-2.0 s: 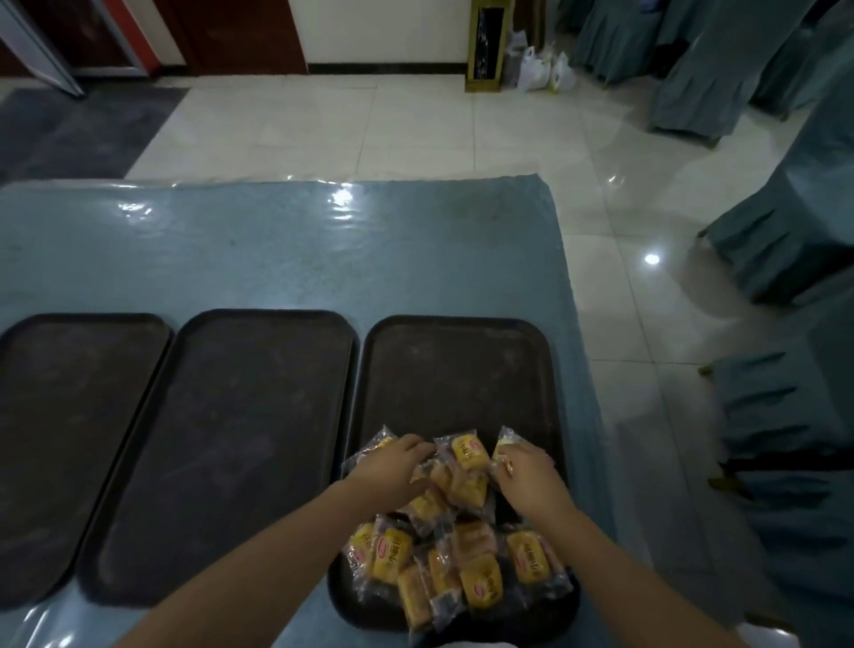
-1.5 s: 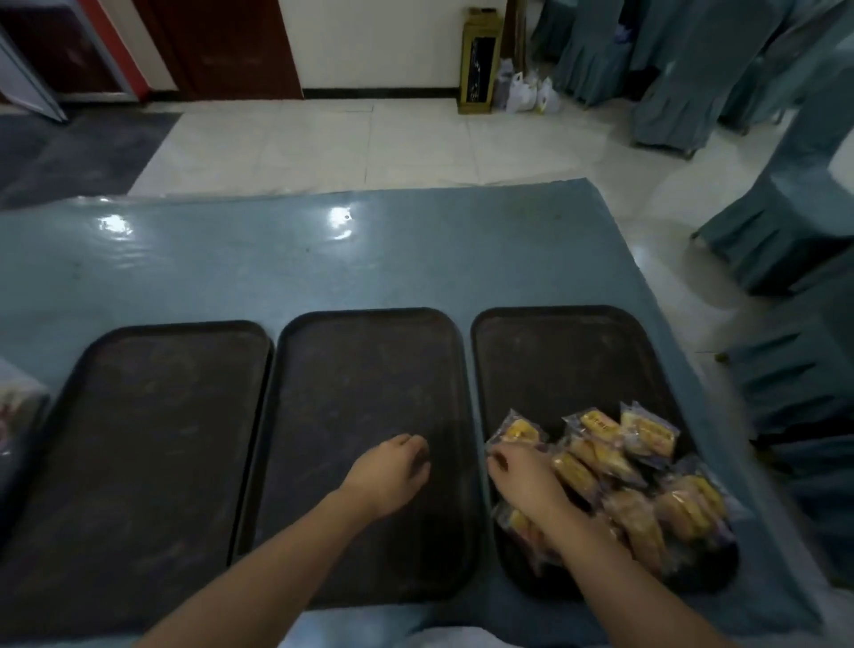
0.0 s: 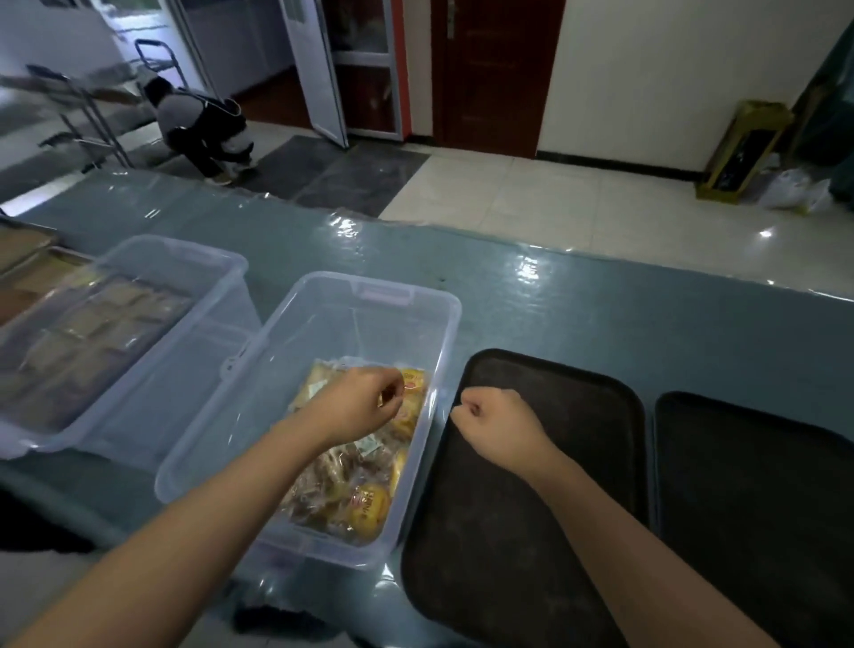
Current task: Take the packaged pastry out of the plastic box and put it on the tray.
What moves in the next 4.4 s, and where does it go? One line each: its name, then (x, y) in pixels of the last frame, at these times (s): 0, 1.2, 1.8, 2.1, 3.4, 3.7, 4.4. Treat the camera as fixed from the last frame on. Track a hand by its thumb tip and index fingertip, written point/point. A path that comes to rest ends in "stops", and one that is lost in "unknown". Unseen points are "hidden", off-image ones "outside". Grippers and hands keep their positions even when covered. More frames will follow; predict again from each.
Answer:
bunch of wrapped golden cakes: (366, 505) hidden (352, 382) (371, 356) (431, 305) (433, 310) (436, 323)
wrapped golden cakes: (411, 387) (411, 387) hidden hidden (426, 375) (417, 377) (422, 389)
left hand: (397, 394)/(392, 404) (346, 471)/(348, 464) (350, 387)/(351, 377) (363, 362)/(362, 351) (418, 370)/(413, 354) (402, 367)/(411, 360) (410, 385)/(415, 376)
right hand: (464, 410)/(484, 426) (381, 441)/(389, 437) (376, 367)/(369, 364) (363, 362)/(388, 338) (434, 322)/(443, 295) (436, 328)/(446, 300) (439, 344)/(444, 313)

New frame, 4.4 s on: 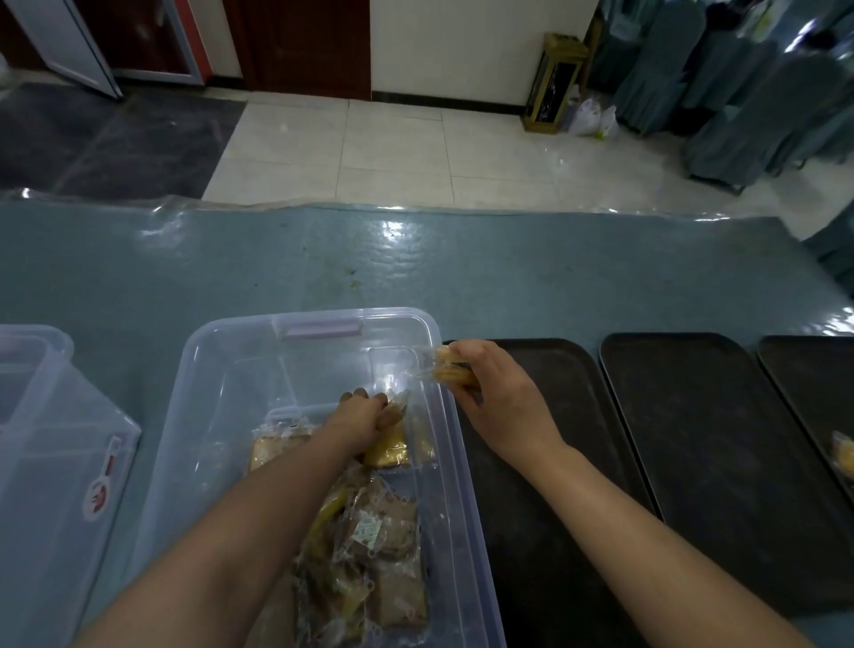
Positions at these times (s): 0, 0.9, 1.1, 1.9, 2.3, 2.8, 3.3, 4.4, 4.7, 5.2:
bunch of wrapped golden cakes: (452, 369) (470, 405) (468, 406) (594, 406) (698, 458) (839, 462) outside outside stops
wrapped golden cakes: (388, 415) (390, 424) (389, 423) (507, 364) (666, 428) (806, 449) outside (836, 414) stops
left hand: (380, 421)/(380, 407) (375, 442)/(381, 430) (380, 446)/(384, 440) (474, 404)/(506, 321) (646, 453)/(677, 387) (811, 470)/(826, 417) outside outside (846, 453)/(822, 449) (676, 449)/(686, 476)
right hand: (450, 387)/(453, 349) (471, 430)/(475, 393) (471, 433)/(474, 396) (647, 436)/(640, 406) (767, 510)/(754, 465) outside outside outside outside (736, 448)/(752, 456)

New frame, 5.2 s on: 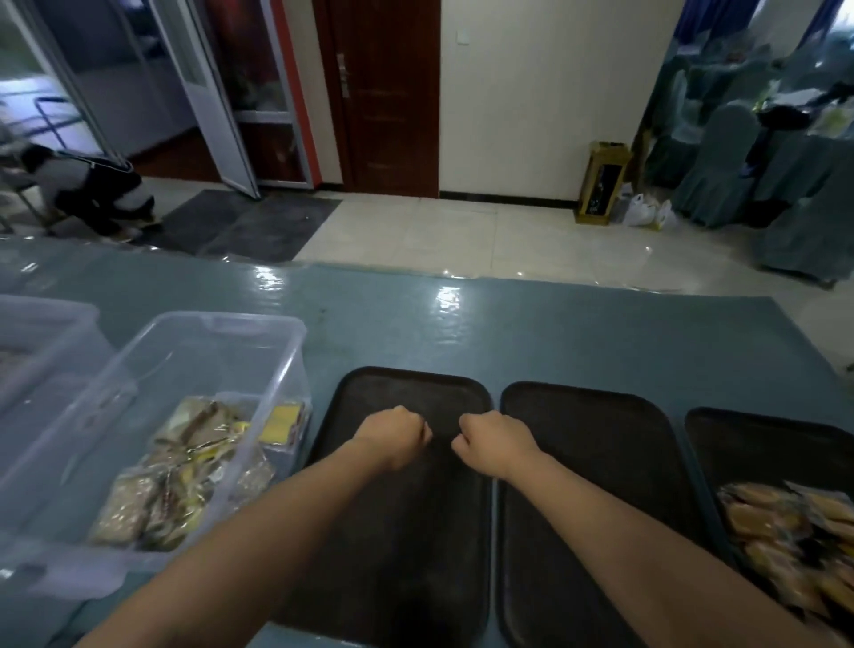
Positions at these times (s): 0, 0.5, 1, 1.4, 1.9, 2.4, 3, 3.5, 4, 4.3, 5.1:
wrapped brown bread slices: (187, 421) (187, 421) (187, 421) (187, 421) (179, 424) (141, 437) (262, 297) (462, 452) (576, 550) (622, 614) outside
wrapped brown bread slices: hidden hidden hidden (232, 479) (232, 477) (216, 414) (316, 304) (541, 476) (665, 602) (670, 627) outside
left hand: (420, 433)/(412, 450) (247, 383)/(231, 403) (142, 462)/(150, 447) (143, 491)/(162, 459) (142, 502)/(165, 459) (133, 428)/(139, 414) (241, 302)/(234, 280) (459, 459)/(456, 431) (583, 562)/(577, 534) outside/(625, 606) (543, 605)/(537, 593)
right hand: (461, 436)/(472, 445) (287, 385)/(302, 393) (198, 448)/(198, 445) (225, 460)/(215, 444) (226, 463)/(219, 445) (205, 411)/(220, 398) (307, 311)/(312, 297) (563, 491)/(556, 469) (704, 632)/(694, 601) outside/(690, 617) (598, 579)/(587, 550)

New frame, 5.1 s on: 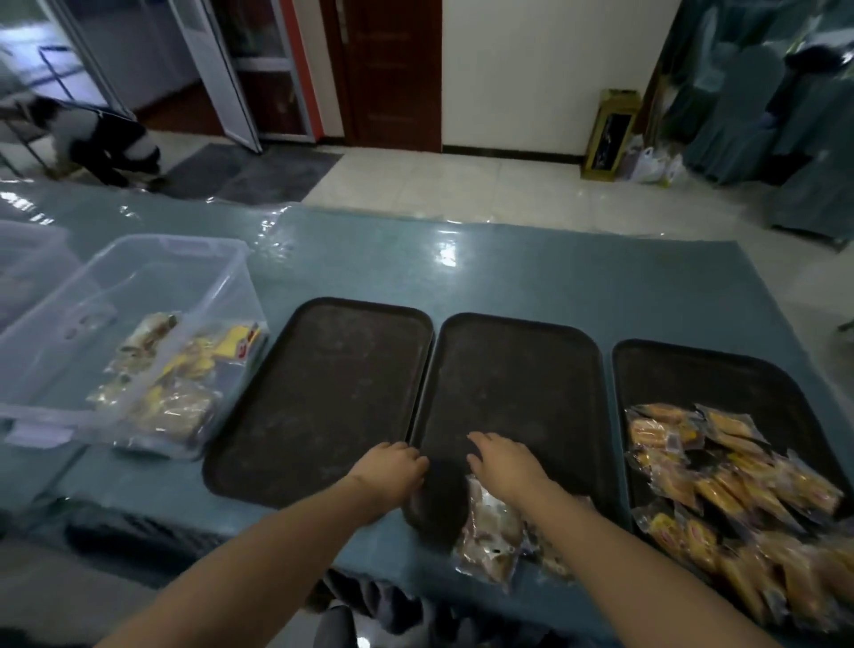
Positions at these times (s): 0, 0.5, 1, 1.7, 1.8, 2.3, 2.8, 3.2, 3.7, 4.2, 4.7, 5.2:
wrapped brown bread slices: (144, 343) (144, 343) (148, 337) (153, 328) (154, 330) (132, 335) (125, 333) (141, 337) (159, 341) (145, 327) (166, 225) (336, 310)
stack of wrapped brown bread slices: (167, 406) (167, 406) (167, 406) (166, 405) (167, 410) (126, 355) (100, 389) (132, 369) (158, 328) (144, 300) (184, 220) (388, 342)
left hand: (418, 472)/(418, 466) (259, 331)/(247, 343) (131, 301)/(120, 316) (142, 347)/(171, 319) (139, 354)/(174, 319) (122, 320)/(158, 304) (117, 313)/(152, 307) (138, 321)/(163, 302) (168, 343)/(176, 329) (150, 324)/(158, 324) (166, 227)/(163, 208) (336, 321)/(332, 303)
right hand: (470, 455)/(472, 437) (315, 327)/(323, 340) (162, 277)/(174, 283) (175, 387)/(190, 378) (176, 391)/(191, 386) (145, 343)/(159, 345) (118, 389)/(129, 385) (155, 365)/(176, 346) (186, 332)/(194, 322) (179, 306)/(189, 297) (223, 232)/(231, 214) (404, 359)/(418, 342)

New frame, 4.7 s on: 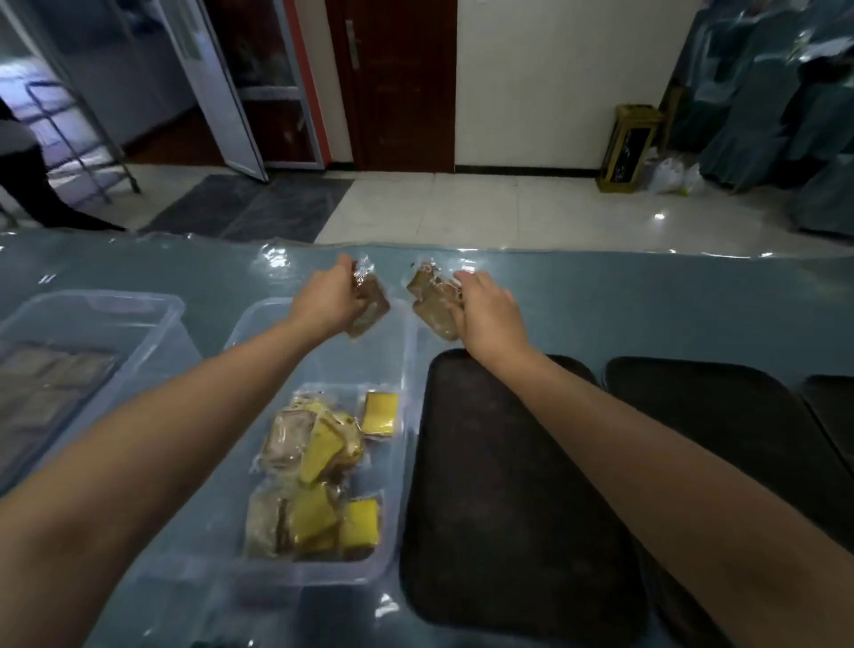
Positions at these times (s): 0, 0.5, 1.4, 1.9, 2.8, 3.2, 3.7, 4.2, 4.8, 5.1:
wrapped brown bread slices: (366, 299) (562, 390) (734, 544) stops
stack of wrapped brown bread slices: (435, 299) (674, 431) outside outside stops
pair of wrapped brown bread slices: (264, 522) (264, 522) (264, 522) (264, 522) (264, 522) (264, 522) (274, 525) (312, 457) (338, 421) (360, 385)
left hand: (363, 302)/(352, 277) (606, 407)/(594, 383) (845, 636)/(825, 586) (728, 527)/(703, 530) (368, 375)/(368, 379) (280, 411)/(295, 400) (293, 446)/(305, 408) (299, 409)/(305, 403) (316, 404)/(318, 392) (314, 411)/(319, 380)
right hand: (455, 307)/(458, 283) (693, 446)/(696, 422) outside (777, 504)/(805, 524) (439, 372)/(458, 387) (322, 393)/(326, 396) (289, 516)/(299, 525) (322, 446)/(327, 448) (315, 419)/(330, 401) (357, 385)/(362, 374)

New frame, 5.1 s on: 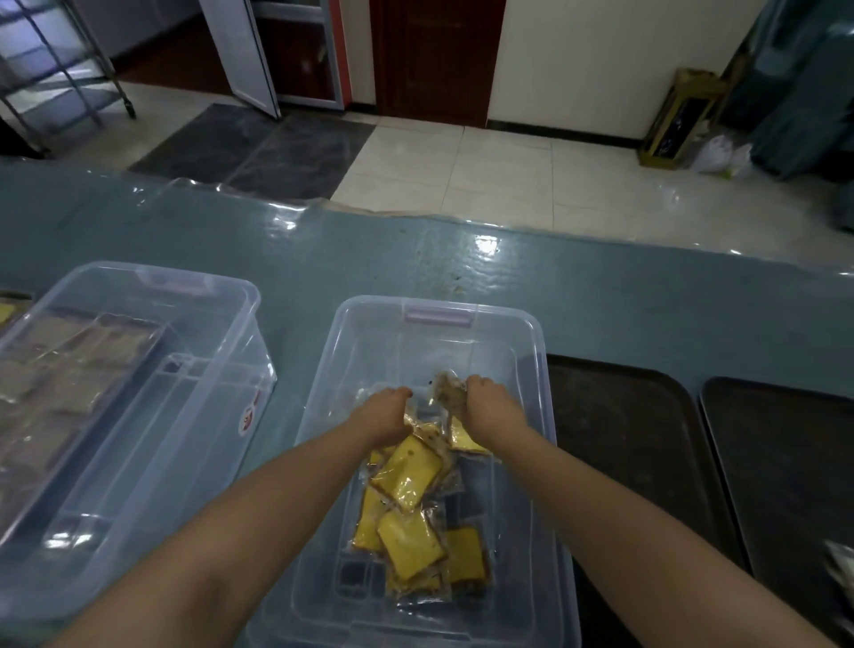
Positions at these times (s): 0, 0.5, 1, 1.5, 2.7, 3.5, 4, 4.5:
pair of wrapped brown bread slices: (451, 395) (450, 402) (500, 280) (707, 339) (824, 560) stops
wrapped yellow cake slices: (392, 446) (400, 432) (430, 356) (653, 363) (680, 594) stops
left hand: (409, 428)/(408, 389) (408, 474)/(415, 434) (420, 344)/(419, 331) (649, 364)/(646, 346) (749, 588)/(735, 573) (428, 428)/(411, 438) (414, 537)/(412, 479) (397, 558)/(411, 486)
right hand: (467, 408)/(469, 393) (477, 418)/(472, 392) (521, 300)/(532, 294) (814, 389)/(823, 377) (845, 554)/(835, 552) (460, 428)/(468, 431) (460, 528)/(460, 517) (457, 563)/(455, 538)

